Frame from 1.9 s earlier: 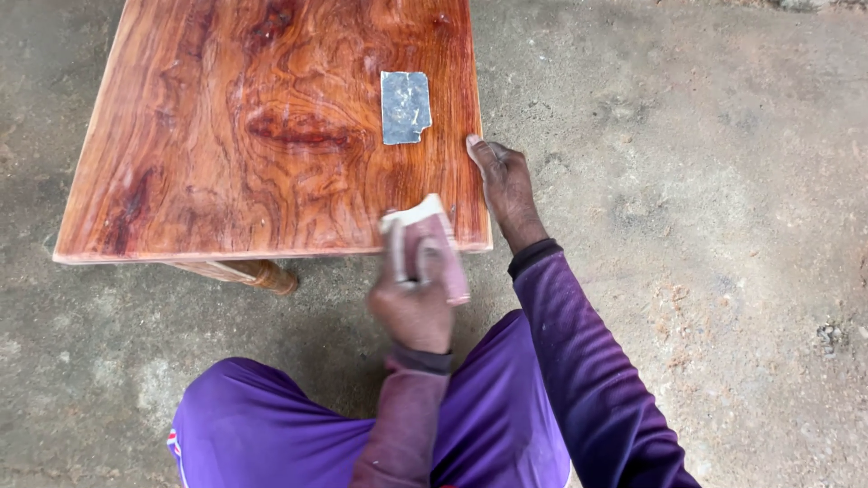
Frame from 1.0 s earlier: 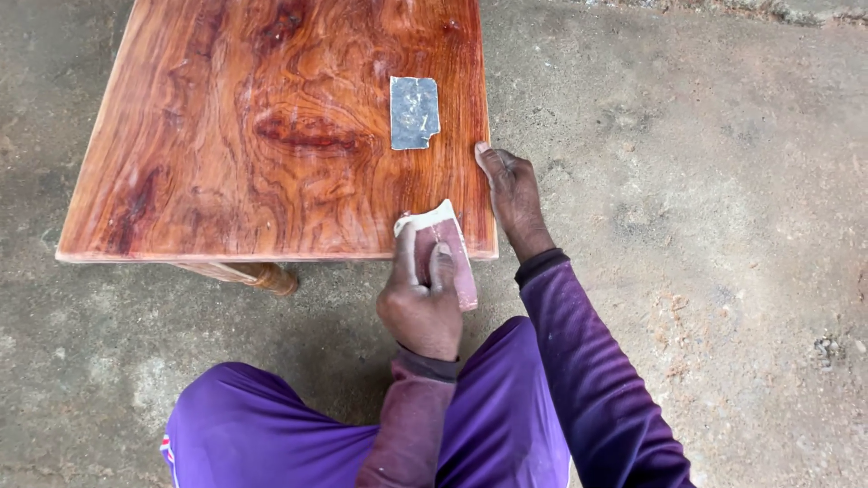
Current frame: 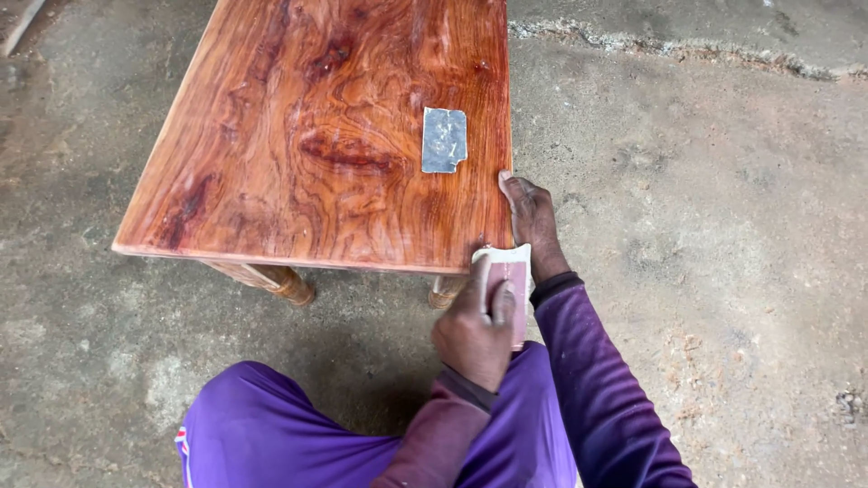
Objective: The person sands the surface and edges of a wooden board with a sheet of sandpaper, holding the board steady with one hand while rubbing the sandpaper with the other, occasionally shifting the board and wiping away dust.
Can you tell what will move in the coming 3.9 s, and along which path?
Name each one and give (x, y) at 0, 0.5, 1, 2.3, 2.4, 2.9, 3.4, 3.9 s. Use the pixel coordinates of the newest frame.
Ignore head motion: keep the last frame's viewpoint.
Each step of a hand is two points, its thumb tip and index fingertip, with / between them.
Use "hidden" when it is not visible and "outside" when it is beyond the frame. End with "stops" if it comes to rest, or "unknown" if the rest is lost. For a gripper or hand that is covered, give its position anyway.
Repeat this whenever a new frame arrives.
folded reddish sandpaper with white edge: (505, 290) hidden hidden hidden hidden hidden outside hidden

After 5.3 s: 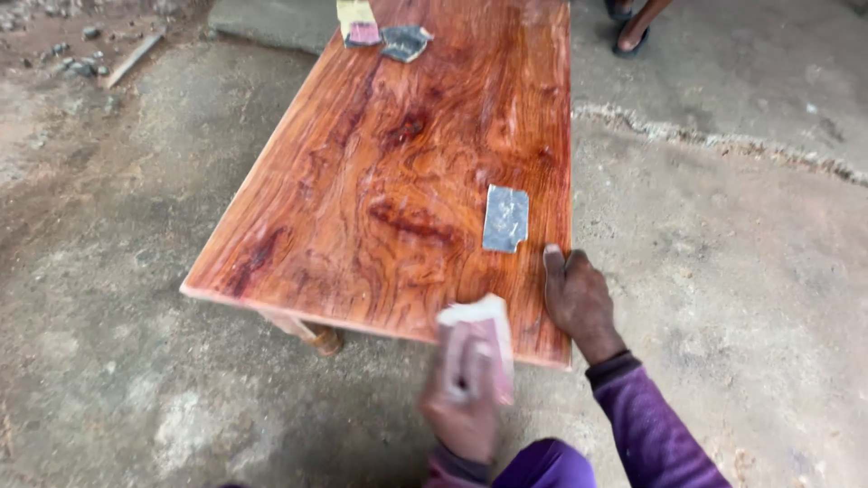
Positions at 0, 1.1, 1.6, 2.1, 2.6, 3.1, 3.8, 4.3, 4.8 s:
folded reddish sandpaper with white edge: (477, 347) (530, 332) (558, 358) (597, 381) (447, 332) (396, 328) (398, 314) (410, 323) (357, 317)
left hand: (477, 347)/(451, 323) (544, 334)/(533, 309) (565, 356)/(553, 329) (584, 377)/(579, 346) (453, 336)/(427, 306) (386, 324)/(357, 301) (390, 311)/(366, 286) (391, 316)/(374, 296) (344, 309)/(324, 290)
right hand: (552, 247)/(567, 272) (577, 226)/(571, 246) (595, 243)/(587, 254) (599, 243)/(588, 271) (596, 277)/(622, 282) (560, 281)/(612, 284) (571, 287)/(626, 292) stops

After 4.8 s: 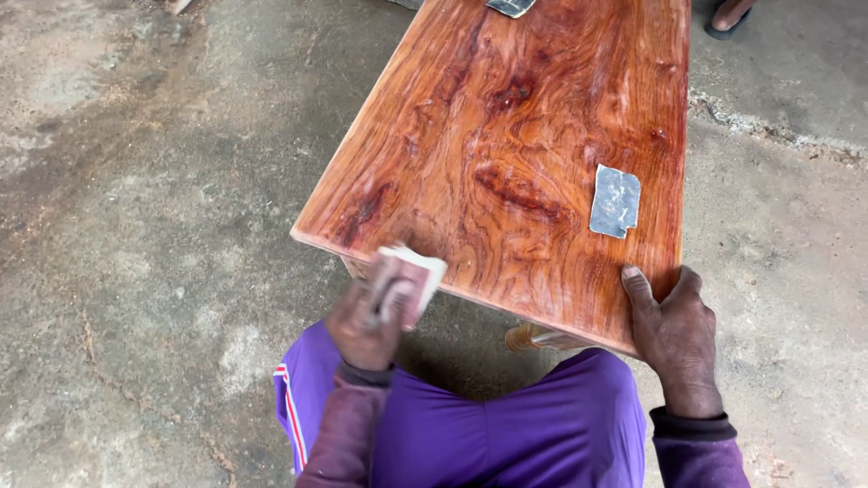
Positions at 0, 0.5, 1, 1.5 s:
folded reddish sandpaper with white edge: (406, 285) (339, 257) (291, 245) (313, 235)
left hand: (392, 275)/(373, 254) (339, 251)/(314, 232) (300, 242)/(277, 223) (321, 236)/(299, 215)

